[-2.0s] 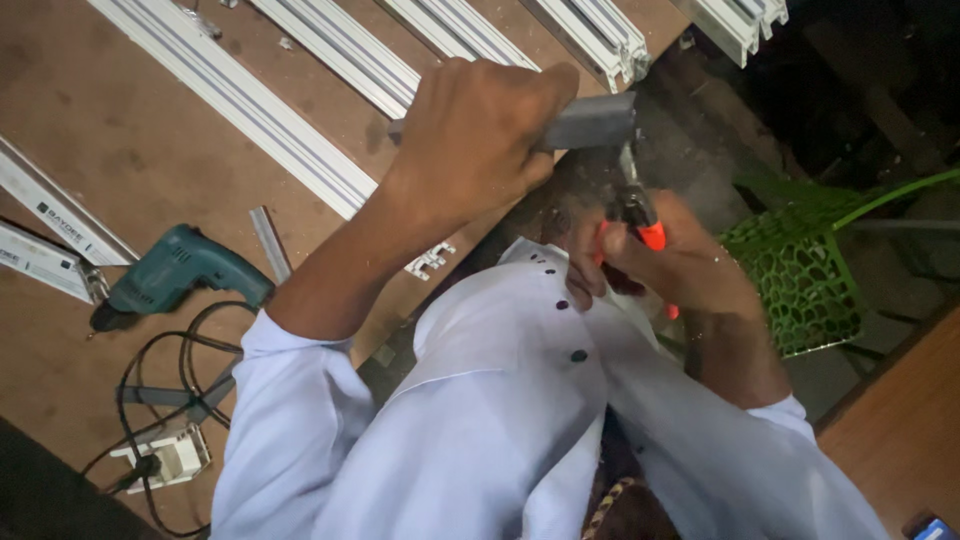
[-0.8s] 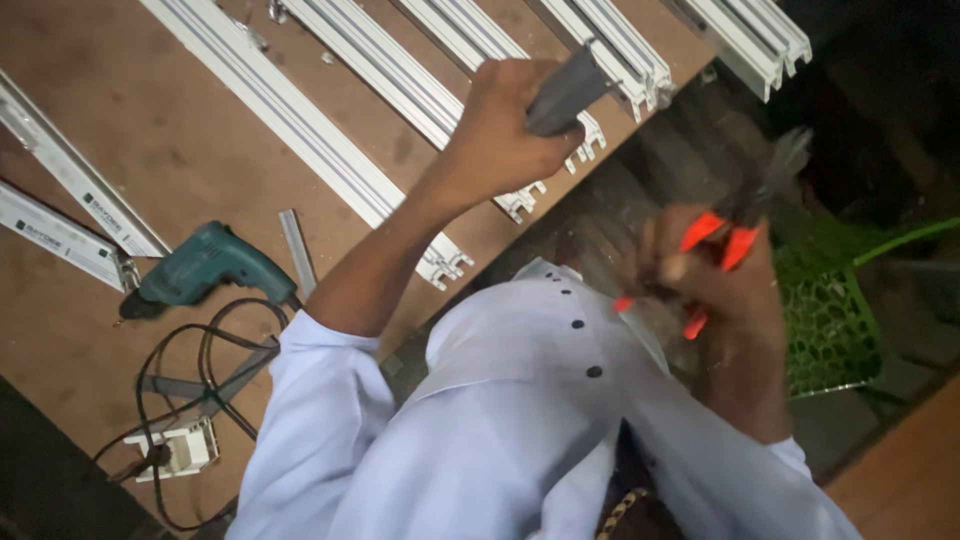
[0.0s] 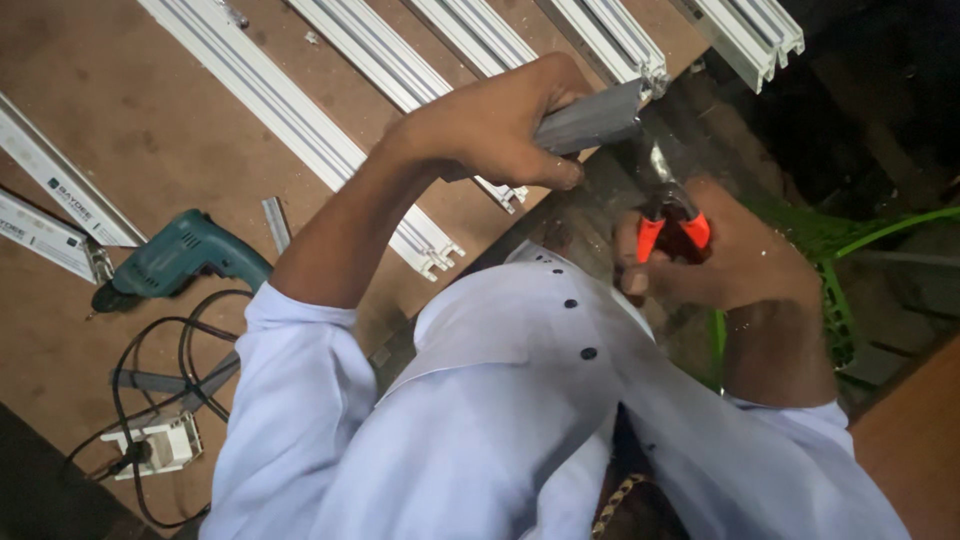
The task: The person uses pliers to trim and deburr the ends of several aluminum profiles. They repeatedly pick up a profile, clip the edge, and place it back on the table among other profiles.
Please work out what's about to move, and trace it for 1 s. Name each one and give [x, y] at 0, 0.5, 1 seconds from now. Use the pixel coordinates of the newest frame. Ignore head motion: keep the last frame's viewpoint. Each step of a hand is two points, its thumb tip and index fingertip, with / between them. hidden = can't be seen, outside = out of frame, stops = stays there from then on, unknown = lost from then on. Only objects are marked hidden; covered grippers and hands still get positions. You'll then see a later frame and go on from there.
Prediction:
orange-handled pliers: [669, 207] [667, 209] [686, 197]
left hand: [566, 179]/[579, 116] [573, 185]/[579, 144] [561, 177]/[554, 146]
right hand: [632, 287]/[640, 273] [657, 236]/[647, 272] [671, 202]/[693, 248]

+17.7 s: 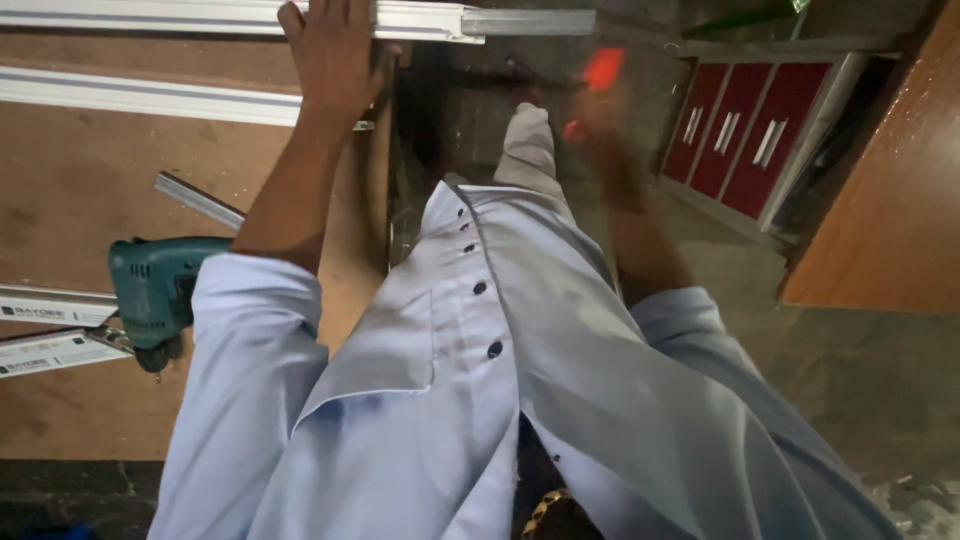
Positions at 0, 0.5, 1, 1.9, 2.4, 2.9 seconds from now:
orange-handled pliers: [602, 72] [654, 80] [459, 107] [696, 104] [951, 102] [952, 104]
short gray metal channel: hidden hidden [502, 34] [476, 31] [448, 48] [422, 64]
long white window profile: hidden hidden [177, 11] outside [202, 5] [258, 22]
right hand: [581, 62]/[587, 49] [636, 56]/[633, 53] [452, 148]/[440, 117] [682, 86]/[688, 91] [930, 92]/outside [935, 82]/outside

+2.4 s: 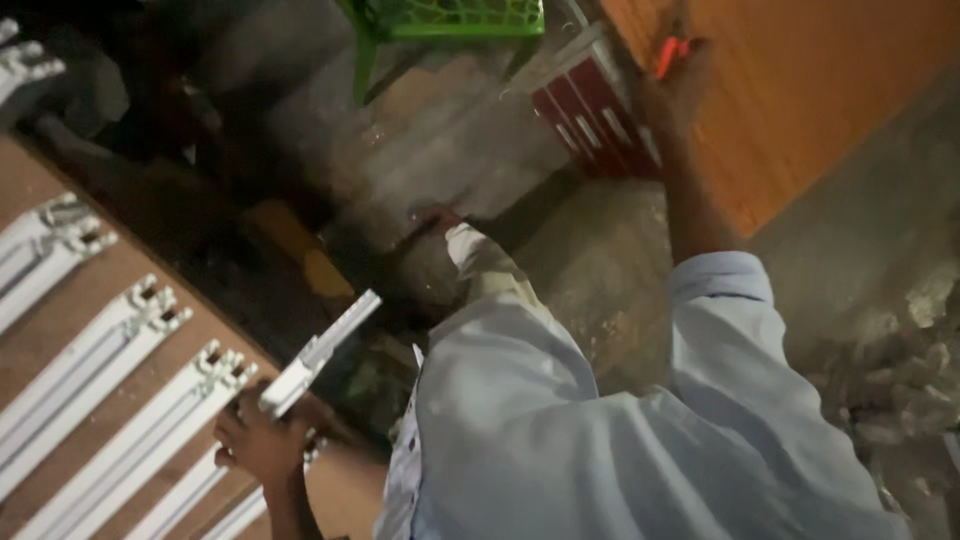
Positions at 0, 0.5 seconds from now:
orange-handled pliers: [672, 48] [685, 29]
short gray metal channel: [342, 328] [337, 352]
long white window profile: [195, 483] [228, 457]
right hand: [650, 57]/[686, 28] [656, 28]/outside

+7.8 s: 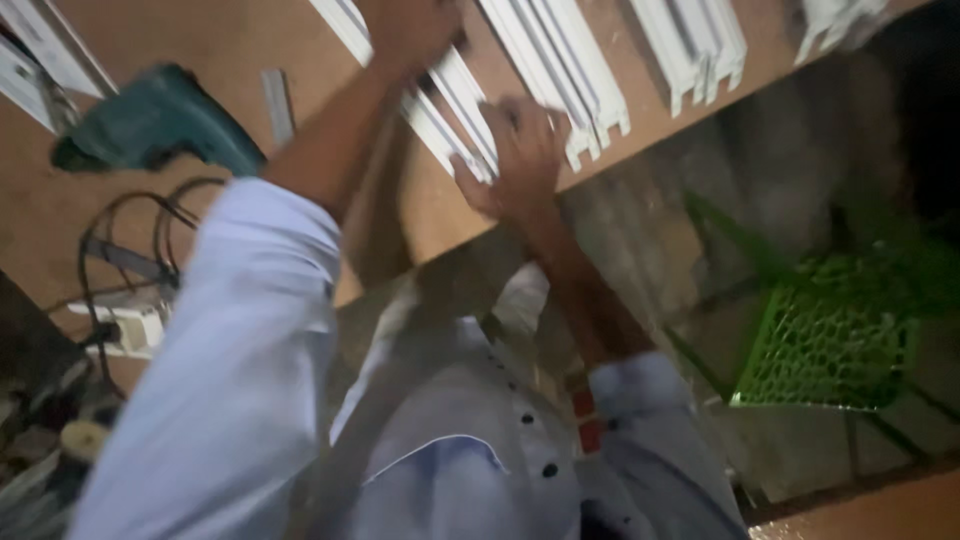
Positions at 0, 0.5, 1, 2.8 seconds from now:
long white window profile: [442, 72] [343, 30] [436, 184] [436, 184]
right hand: [452, 153]/[481, 96] [722, 391]/[749, 391] outside [728, 316]/[762, 302]

